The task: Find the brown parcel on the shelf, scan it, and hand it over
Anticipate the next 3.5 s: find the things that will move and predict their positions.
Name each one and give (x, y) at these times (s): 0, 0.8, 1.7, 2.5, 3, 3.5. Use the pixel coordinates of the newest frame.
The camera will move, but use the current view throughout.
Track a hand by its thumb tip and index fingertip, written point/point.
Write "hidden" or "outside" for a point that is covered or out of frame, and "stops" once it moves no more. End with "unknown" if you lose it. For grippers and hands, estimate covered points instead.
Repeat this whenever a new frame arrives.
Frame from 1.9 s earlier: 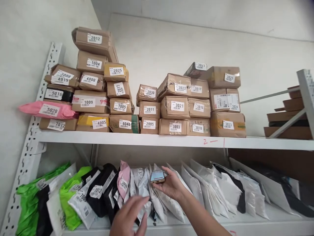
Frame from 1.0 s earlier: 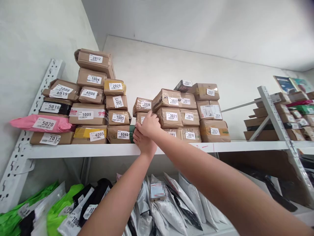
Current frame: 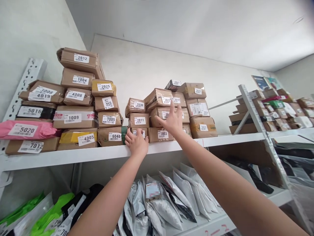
small brown box labeled 2030: (136, 106) (136, 106) (141, 95) (174, 72) (212, 46) (236, 59)
brown box labeled 2011: (139, 121) (134, 120) (139, 114) (187, 95) (247, 71) (303, 78)
left hand: (145, 136)/(142, 133) (144, 134)/(132, 126) (145, 133)/(140, 130) (146, 128)/(136, 125) (147, 129)/(135, 125) (147, 130)/(138, 128)
right hand: (156, 116)/(170, 102) (132, 121)/(146, 110) (134, 108)/(150, 97) unknown

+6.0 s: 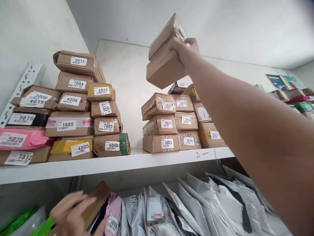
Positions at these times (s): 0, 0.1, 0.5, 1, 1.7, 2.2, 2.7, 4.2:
brown parcel labeled 2005: (91, 206) hidden hidden hidden hidden hidden hidden (94, 193)
small brown box labeled 2030: hidden (165, 45) (153, 73) (150, 78) (150, 80) (147, 76) (154, 76) (23, 59)
brown box labeled 2011: hidden (163, 71) (155, 89) (151, 91) (152, 95) (158, 92) stops
left hand: (114, 198)/(106, 186) (138, 168)/(132, 151) (160, 106)/(147, 108) (159, 109)/(147, 110) (155, 107)/(145, 109) (159, 81)/(136, 74) (162, 84)/(147, 68) (41, 70)/outside

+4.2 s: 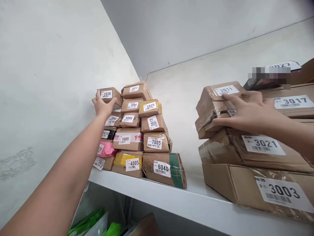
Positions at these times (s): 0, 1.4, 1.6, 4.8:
small brown box labeled 2030: (109, 96) hidden (118, 105) (118, 105)

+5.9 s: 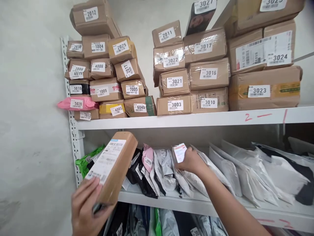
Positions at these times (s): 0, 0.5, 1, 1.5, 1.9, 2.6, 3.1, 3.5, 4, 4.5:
smartphone: (180, 153) outside hidden hidden hidden hidden hidden hidden hidden hidden
brown parcel labeled 2005: (112, 168) outside hidden hidden hidden hidden hidden hidden hidden hidden

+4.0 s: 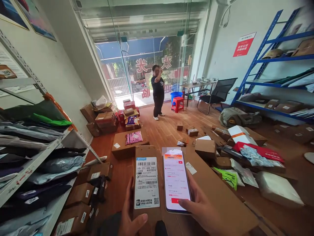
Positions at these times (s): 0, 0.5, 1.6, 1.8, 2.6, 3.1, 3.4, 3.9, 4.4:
smartphone: (176, 180) (158, 156) (160, 144) (161, 144) (160, 137) (161, 118) (160, 112) (156, 103) (164, 101)
brown parcel labeled 2005: (147, 185) (137, 163) (139, 149) (140, 148) (141, 139) (148, 118) (148, 111) (148, 102) (154, 97)
left hand: (143, 209)/(132, 179) (132, 176)/(126, 160) (136, 158)/(128, 148) (136, 157)/(129, 147) (137, 144)/(131, 138) (147, 119)/(140, 119) (147, 112)/(142, 112) (146, 103)/(144, 103) (152, 97)/(150, 98)
right hand: (180, 197)/(175, 163) (159, 165)/(160, 146) (160, 152)/(163, 136) (160, 151)/(163, 135) (158, 138)/(163, 133) (161, 117)/(163, 116) (159, 111)/(162, 111) (154, 101)/(160, 104) (161, 99)/(167, 102)

